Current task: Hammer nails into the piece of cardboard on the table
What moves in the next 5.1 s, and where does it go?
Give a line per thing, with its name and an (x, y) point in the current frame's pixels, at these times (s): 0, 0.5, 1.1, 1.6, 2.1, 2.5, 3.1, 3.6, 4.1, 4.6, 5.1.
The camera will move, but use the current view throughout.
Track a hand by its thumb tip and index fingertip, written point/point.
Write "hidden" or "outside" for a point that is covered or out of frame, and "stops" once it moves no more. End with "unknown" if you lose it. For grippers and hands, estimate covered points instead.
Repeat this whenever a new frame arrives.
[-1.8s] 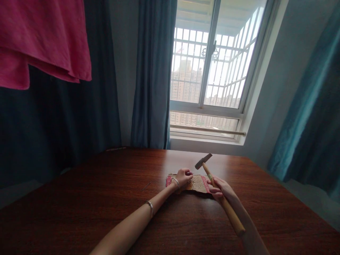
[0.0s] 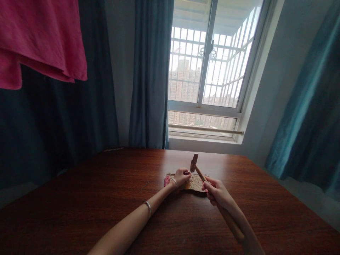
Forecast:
wooden-handled hammer: (208, 186) (208, 186) (213, 191) (212, 194) (214, 198) stops
small metal nail: (145, 186) (145, 186) hidden hidden hidden hidden (141, 190) (152, 181) (187, 172) (193, 167) (192, 173)
left hand: (192, 175)/(191, 176) (191, 175)/(191, 176) (191, 175)/(191, 175) (190, 175)/(191, 175) (192, 176)/(191, 173) (182, 160)/(183, 161) (142, 187)/(141, 187) (154, 180)/(153, 181) (187, 174)/(186, 177) (188, 166)/(187, 168) (185, 160)/(188, 166)
right hand: (204, 182)/(201, 184) (204, 182)/(202, 184) (212, 188)/(208, 181) (211, 192)/(211, 186) (210, 189)/(213, 188) (212, 182)/(215, 185) (215, 183)/(216, 181) (210, 178)/(209, 177) (189, 173)/(187, 175) (194, 169)/(193, 171) (194, 172)/(193, 174)

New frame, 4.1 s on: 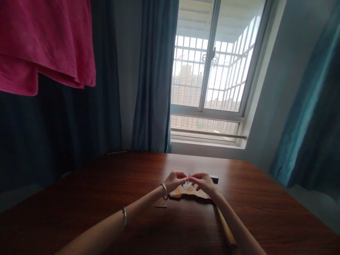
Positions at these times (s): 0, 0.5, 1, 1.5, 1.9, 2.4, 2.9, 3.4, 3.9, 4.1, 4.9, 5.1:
wooden-handled hammer: (218, 205) (218, 205) (218, 205) (218, 205) (218, 205) (218, 205) (213, 197) (215, 186) (210, 187) stops
small metal nail: (189, 177) (195, 172) (194, 178) stops
left hand: (189, 179)/(188, 182) (190, 171)/(189, 172) (186, 165)/(190, 171) (193, 174)/(193, 175) (194, 179)/(193, 177) stops
right hand: (190, 178)/(188, 180) (196, 174)/(195, 176) (196, 177)/(195, 179) (195, 179)/(194, 180) (195, 179)/(194, 180) (196, 180)/(195, 180) (212, 199)/(213, 197) (214, 184)/(215, 187) (213, 190)/(213, 194) stops

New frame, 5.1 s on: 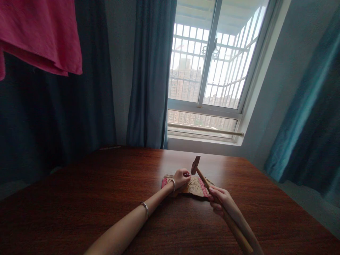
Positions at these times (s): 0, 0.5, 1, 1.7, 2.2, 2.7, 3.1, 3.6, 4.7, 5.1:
wooden-handled hammer: (211, 193) (213, 193) (212, 193) (211, 195) (211, 195) (211, 195) (211, 194) (216, 193) (218, 198) (217, 199)
left hand: (191, 177)/(191, 177) (190, 178)/(189, 177) (190, 178)/(190, 178) (191, 178)/(190, 178) (191, 178)/(190, 178) (190, 178)/(189, 178) (191, 178)/(189, 178) (192, 177)/(190, 169) (159, 202)/(160, 198) (155, 203)/(155, 201)
right hand: (210, 189)/(209, 193) (211, 188)/(210, 192) (210, 189)/(209, 193) (209, 190)/(206, 193) (209, 189)/(206, 192) (209, 189)/(206, 192) (208, 189)/(205, 191) (213, 191)/(212, 192) (217, 197)/(215, 192) (215, 196)/(213, 192)

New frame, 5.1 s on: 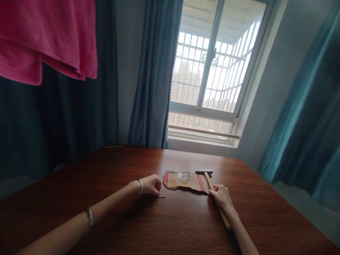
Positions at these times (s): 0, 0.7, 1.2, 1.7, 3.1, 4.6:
wooden-handled hammer: (214, 192) (212, 192) (212, 192) (212, 192) (212, 192) (205, 173)
small metal nail: (160, 197) (161, 195) (175, 177) (186, 182) (190, 173) (190, 173)
left hand: (159, 195)/(159, 194) (158, 195)/(158, 195) (176, 178)/(175, 180) (186, 182)/(186, 183) (190, 169)/(190, 169) (190, 172)/(190, 172)
right hand: (212, 190)/(210, 187) (209, 189)/(210, 189) (202, 180)/(200, 180) (188, 180)/(186, 180) (192, 172)/(190, 172) (206, 176)/(204, 175)

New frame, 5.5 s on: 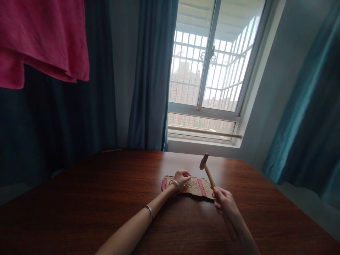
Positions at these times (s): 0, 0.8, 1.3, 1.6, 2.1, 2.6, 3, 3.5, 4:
wooden-handled hammer: (215, 188) (211, 193) (210, 194) (210, 194) (211, 195) (211, 195) (212, 194) (220, 192) (225, 196)
left hand: (191, 177)/(191, 177) (191, 177)/(191, 177) (191, 177)/(190, 177) (191, 177)/(190, 177) (191, 177)/(191, 177) (191, 177)/(190, 177) (191, 177)/(190, 177) (191, 173)/(191, 173) (180, 171)/(180, 172)
right hand: (214, 188)/(212, 195) (212, 191)/(212, 199) (212, 191)/(212, 200) (212, 191)/(212, 199) (213, 191)/(212, 199) (213, 191)/(212, 200) (213, 191)/(212, 199) (217, 193)/(217, 197) (225, 198)/(223, 199)

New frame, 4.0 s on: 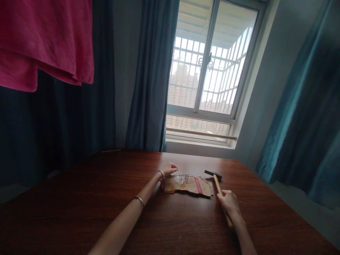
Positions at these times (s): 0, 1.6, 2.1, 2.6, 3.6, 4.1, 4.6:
torn printed cardboard piece: (188, 185) (185, 184) (184, 184) (184, 185) (185, 183) (234, 187) (241, 195)
left hand: (179, 170)/(178, 171) (175, 186)/(178, 177) unknown
right hand: (219, 194)/(218, 196) (192, 180)/(190, 171) (190, 180)/(189, 172) (191, 178)/(189, 177) (193, 176)/(191, 177) (237, 183)/(237, 187) (251, 196)/(254, 196)

